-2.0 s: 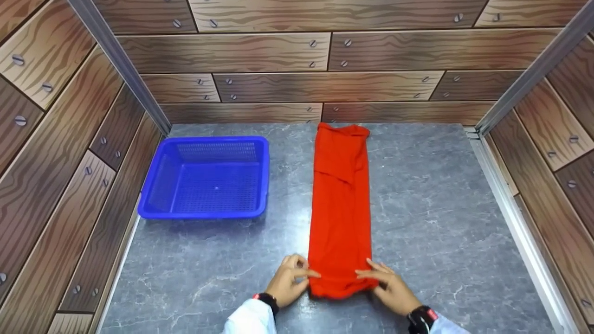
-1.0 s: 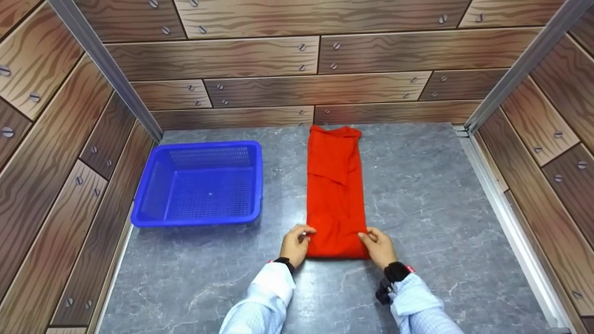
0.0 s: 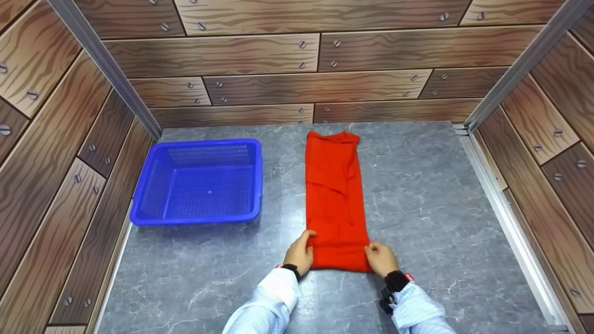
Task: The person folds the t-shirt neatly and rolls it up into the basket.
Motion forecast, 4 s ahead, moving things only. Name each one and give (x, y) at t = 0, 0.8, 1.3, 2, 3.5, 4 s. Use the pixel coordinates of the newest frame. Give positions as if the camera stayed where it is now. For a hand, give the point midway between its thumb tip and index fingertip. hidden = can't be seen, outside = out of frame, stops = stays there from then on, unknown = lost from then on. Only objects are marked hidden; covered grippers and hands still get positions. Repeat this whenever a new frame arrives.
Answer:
red t-shirt: (335, 202) (334, 200) (335, 199) (334, 201) (334, 203) (331, 215)
left hand: (322, 241) (333, 239) (338, 253) (325, 256) (325, 245) (321, 236)
right hand: (373, 250) (357, 237) (348, 244) (353, 263) (370, 239) (365, 235)

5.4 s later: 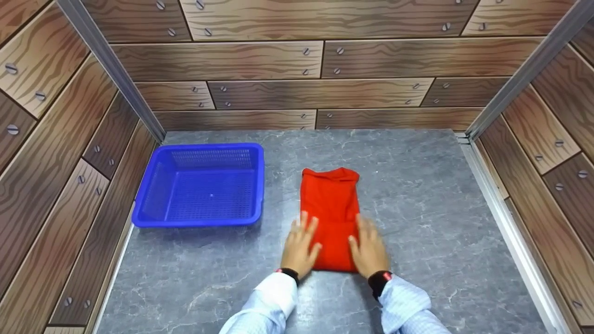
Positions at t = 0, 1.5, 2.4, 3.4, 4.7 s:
red t-shirt: (331, 218) (331, 221) (329, 227) (327, 223) (325, 230)
left hand: (326, 235) (310, 241) (310, 245) (309, 233) (305, 231)
right hand: (360, 231) (376, 236) (365, 249) (365, 237) (360, 233)

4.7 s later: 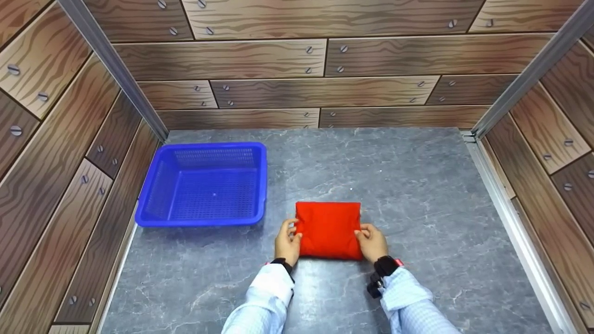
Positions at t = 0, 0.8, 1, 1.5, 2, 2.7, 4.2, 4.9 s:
red t-shirt: (329, 230) (329, 230) (329, 231) (330, 230) (326, 228) (327, 231) (325, 213) (277, 190)
left hand: (308, 231) (310, 230) (311, 231) (323, 223) (330, 232) (305, 228) (303, 214) (254, 194)
right hand: (364, 233) (365, 227) (365, 229) (353, 218) (339, 229) (369, 226) (358, 212) (313, 190)

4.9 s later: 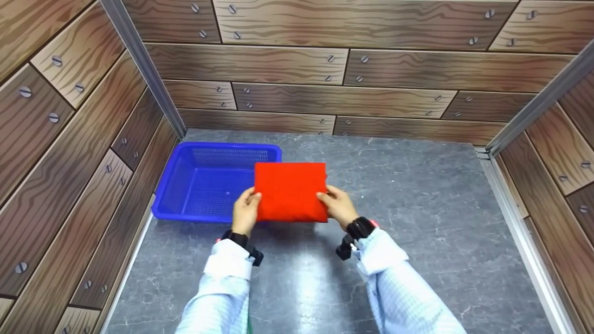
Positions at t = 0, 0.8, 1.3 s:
red t-shirt: (291, 192) (249, 186) hidden
left hand: (268, 194) (228, 189) unknown
right hand: (326, 194) (289, 192) unknown

